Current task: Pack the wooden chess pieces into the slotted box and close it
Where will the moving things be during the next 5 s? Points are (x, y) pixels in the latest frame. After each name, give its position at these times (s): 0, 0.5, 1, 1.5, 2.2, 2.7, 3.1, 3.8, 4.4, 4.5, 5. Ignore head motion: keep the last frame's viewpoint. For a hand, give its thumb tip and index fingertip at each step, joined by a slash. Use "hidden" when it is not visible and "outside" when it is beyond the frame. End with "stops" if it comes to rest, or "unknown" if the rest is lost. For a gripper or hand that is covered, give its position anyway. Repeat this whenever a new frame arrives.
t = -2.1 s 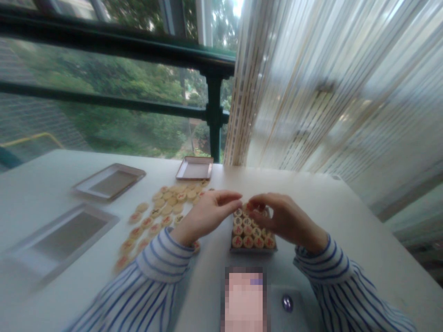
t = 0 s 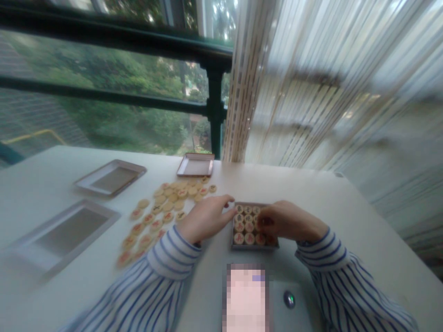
right hand: (263, 228)/(265, 231) (264, 229)/(263, 229) (265, 229)/(263, 230) (266, 230)/(264, 231) (264, 230)/(264, 231) (265, 228)/(265, 227) (269, 218)/(267, 218) (264, 228)/(261, 228) (266, 228)/(264, 229) (264, 227)/(263, 226) (265, 208)/(266, 211)

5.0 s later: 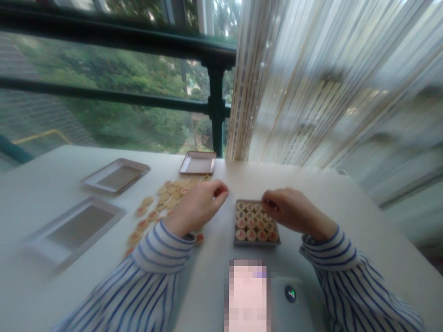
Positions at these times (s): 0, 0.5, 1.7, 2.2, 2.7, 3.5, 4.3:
left hand: (228, 193)/(227, 195) (219, 186)/(219, 189) (142, 227)/(147, 219) (137, 253)/(145, 242) (157, 253)/(158, 243) (159, 251)/(161, 242) (161, 252)/(160, 241)
right hand: (266, 205)/(267, 208) (263, 206)/(264, 210) (252, 214)/(253, 218) (229, 227)/(231, 233) (191, 243)/(197, 242) (183, 248)/(187, 246) (192, 247)/(194, 241)

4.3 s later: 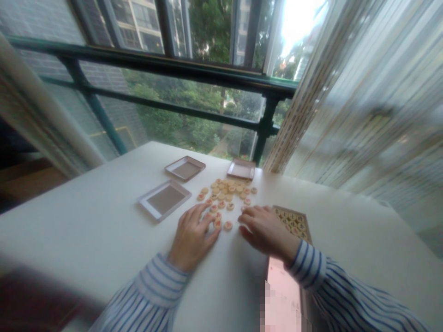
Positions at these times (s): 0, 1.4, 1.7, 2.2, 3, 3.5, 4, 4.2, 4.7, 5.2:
round wooden chess piece with red character: (217, 223) (250, 223) (259, 223) (272, 224) (287, 225) (295, 223) (298, 222) (298, 223) (298, 224) (301, 228)
left hand: (218, 227)/(217, 220) (251, 227)/(249, 219) (261, 229)/(258, 221) (274, 229)/(272, 222) (290, 229)/(289, 219) (296, 228)/(295, 219) (301, 231)/(299, 224) (301, 233)/(299, 225) (297, 227)/(296, 223) (297, 226)/(297, 223)
right hand: (242, 229)/(241, 226) (283, 229)/(278, 224) (287, 230)/(283, 225) (297, 230)/(291, 224) (307, 230)/(302, 227) (310, 229)/(305, 226) (306, 231)/(301, 227) (306, 231)/(301, 226) (309, 232)/(303, 227) (303, 236)/(301, 227)

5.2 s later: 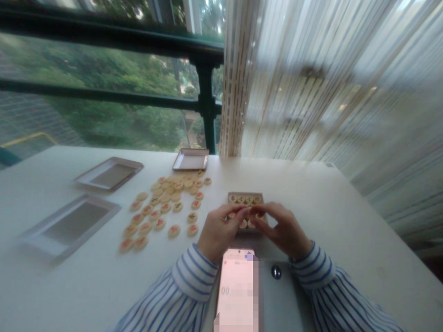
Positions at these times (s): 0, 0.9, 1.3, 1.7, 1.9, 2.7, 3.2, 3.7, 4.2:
round wooden chess piece with red character: (253, 213) (262, 213) stops
left hand: (247, 212)/(249, 209) (230, 204)/(231, 201) stops
right hand: (254, 222)/(252, 212) (264, 216)/(261, 209) stops

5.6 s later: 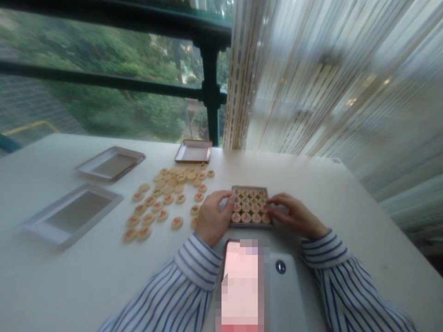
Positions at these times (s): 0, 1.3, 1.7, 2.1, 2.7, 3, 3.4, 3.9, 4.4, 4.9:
right hand: (270, 212)/(266, 204) (272, 222)/(268, 218) (272, 222)/(269, 219) (274, 215)/(274, 216) (274, 208)/(268, 200) (273, 209)/(266, 201) (272, 210)/(265, 201) (276, 205)/(271, 198) stops

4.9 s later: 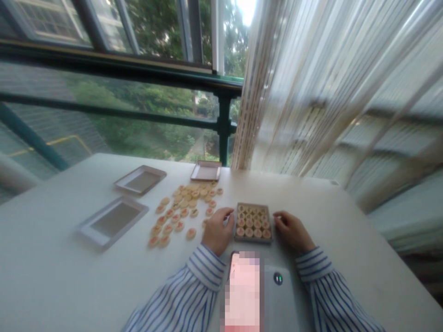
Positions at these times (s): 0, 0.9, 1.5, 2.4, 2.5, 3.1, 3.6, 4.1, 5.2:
round wooden chess piece with dark character: (214, 184) (214, 184) (214, 184) (214, 184) (214, 184) (214, 184) (214, 184) (214, 186) (217, 193)
left hand: (233, 217)/(235, 212) (223, 228)/(227, 222) (218, 246)/(223, 242) (177, 226)/(181, 219) (177, 220)/(181, 214) (197, 200)/(200, 195) stops
right hand: (277, 219)/(273, 218) (275, 218)/(273, 216) (263, 223)/(260, 219) (246, 225)/(242, 221) (244, 223)/(240, 220) (228, 206)/(225, 203) (218, 197)/(219, 195) (211, 196)/(216, 196) (218, 198)/(219, 194)

